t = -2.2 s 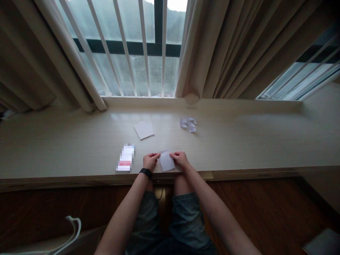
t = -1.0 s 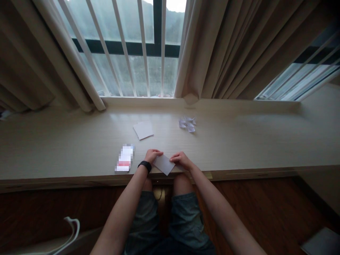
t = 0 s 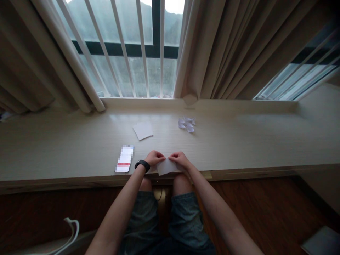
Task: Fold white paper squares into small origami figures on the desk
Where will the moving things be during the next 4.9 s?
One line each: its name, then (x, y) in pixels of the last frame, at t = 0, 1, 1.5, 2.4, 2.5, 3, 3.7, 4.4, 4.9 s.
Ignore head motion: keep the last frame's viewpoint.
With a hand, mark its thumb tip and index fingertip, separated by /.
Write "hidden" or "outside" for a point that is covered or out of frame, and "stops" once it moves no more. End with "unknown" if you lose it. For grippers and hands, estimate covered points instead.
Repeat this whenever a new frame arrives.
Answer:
white paper square being folded: (167, 166) (169, 166) (166, 157) (167, 159) (167, 162) (166, 162) (163, 158) stops
left hand: (166, 159)/(165, 161) (158, 163)/(158, 163) (162, 153)/(162, 156) (161, 156)/(161, 157) (162, 157)/(161, 157) (161, 158)/(161, 155) (158, 159)/(157, 154) (163, 171)/(168, 165) (163, 172)/(167, 167)
right hand: (169, 158)/(170, 160) (172, 157)/(172, 160) (172, 156)/(171, 155) (172, 158)/(173, 151) (172, 157)/(171, 154) (171, 158)/(170, 155) (170, 160)/(170, 149) (176, 156)/(172, 152) (172, 163)/(169, 159)

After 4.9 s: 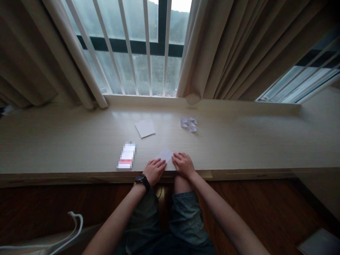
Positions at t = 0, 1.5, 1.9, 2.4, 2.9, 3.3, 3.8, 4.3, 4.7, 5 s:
white paper square being folded: (165, 157) (164, 149) (165, 162) (165, 159) (165, 158) (168, 159) (168, 157) (168, 160) stops
left hand: (165, 169)/(169, 165) (157, 164)/(156, 153) (156, 168)/(162, 164) (161, 165)/(162, 166) (159, 159)/(158, 154) (168, 156)/(167, 154) (167, 154)/(166, 154) stops
right hand: (174, 161)/(171, 157) (171, 154)/(167, 152) (174, 166)/(168, 164) (169, 159)/(170, 159) (168, 157)/(170, 155) (171, 153)/(175, 148) (170, 154)/(171, 152) (169, 156)/(169, 155) stops

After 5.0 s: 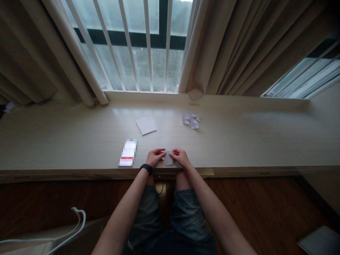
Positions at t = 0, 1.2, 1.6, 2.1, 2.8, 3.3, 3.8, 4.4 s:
left hand: (167, 153)/(166, 150) (167, 154)/(167, 151) (167, 153)/(167, 153) (167, 152)/(166, 152) (166, 151)/(164, 151) (164, 150)/(163, 150) (167, 153)/(164, 157) (166, 152)/(163, 156)
right hand: (170, 154)/(170, 153) (172, 152)/(171, 154) (171, 152)/(171, 155) (172, 151)/(171, 155) (171, 152)/(172, 156) (170, 153)/(171, 157) (169, 161)/(169, 165) (166, 157)/(166, 160)

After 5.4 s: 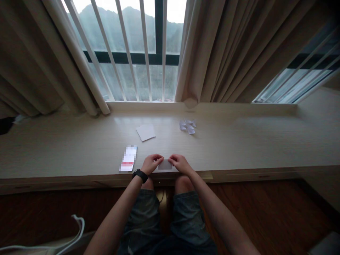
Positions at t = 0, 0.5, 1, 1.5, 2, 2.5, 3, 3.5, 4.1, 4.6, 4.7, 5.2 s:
right hand: (168, 160)/(170, 163) (171, 160)/(171, 163) (176, 155)/(175, 159) (167, 168)/(168, 161) (167, 165)/(168, 162) (170, 160)/(169, 162) (173, 158)/(174, 158) (172, 159)/(173, 157) (172, 164)/(167, 159) stops

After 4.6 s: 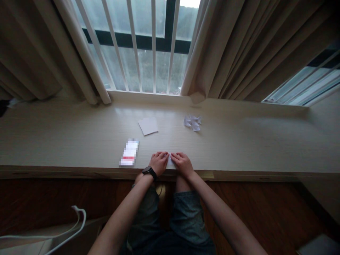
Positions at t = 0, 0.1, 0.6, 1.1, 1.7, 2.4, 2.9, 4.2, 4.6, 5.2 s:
left hand: (167, 160)/(170, 155) (168, 160)/(171, 155) (168, 160)/(171, 154) (168, 160)/(171, 154) (168, 161)/(171, 154) (168, 161)/(171, 157) (168, 162)/(172, 158) (169, 162)/(172, 158) (173, 165)/(175, 159) (170, 163)/(172, 160)
right hand: (174, 162)/(170, 156) (174, 161)/(170, 157) (174, 161)/(169, 156) (176, 163)/(170, 158) (175, 163)/(171, 158) (175, 163)/(171, 158) (176, 163)/(170, 158) (181, 170)/(180, 168) (175, 155)/(177, 155) (174, 155)/(175, 155)

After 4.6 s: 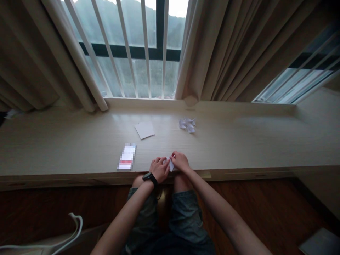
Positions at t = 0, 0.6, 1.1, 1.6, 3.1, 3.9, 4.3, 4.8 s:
left hand: (169, 166)/(171, 160) (166, 164)/(168, 161) (165, 166)/(168, 161) (164, 166)/(167, 161) (166, 169)/(168, 162) (167, 173)/(173, 165) (168, 173)/(172, 166) (166, 176)/(171, 167)
right hand: (171, 156)/(173, 156) (170, 157)/(171, 157) (170, 155)/(172, 155) (174, 151)/(176, 152) (178, 154)/(178, 153) (178, 170)/(171, 167) (174, 165)/(173, 164) (172, 162)/(172, 162)

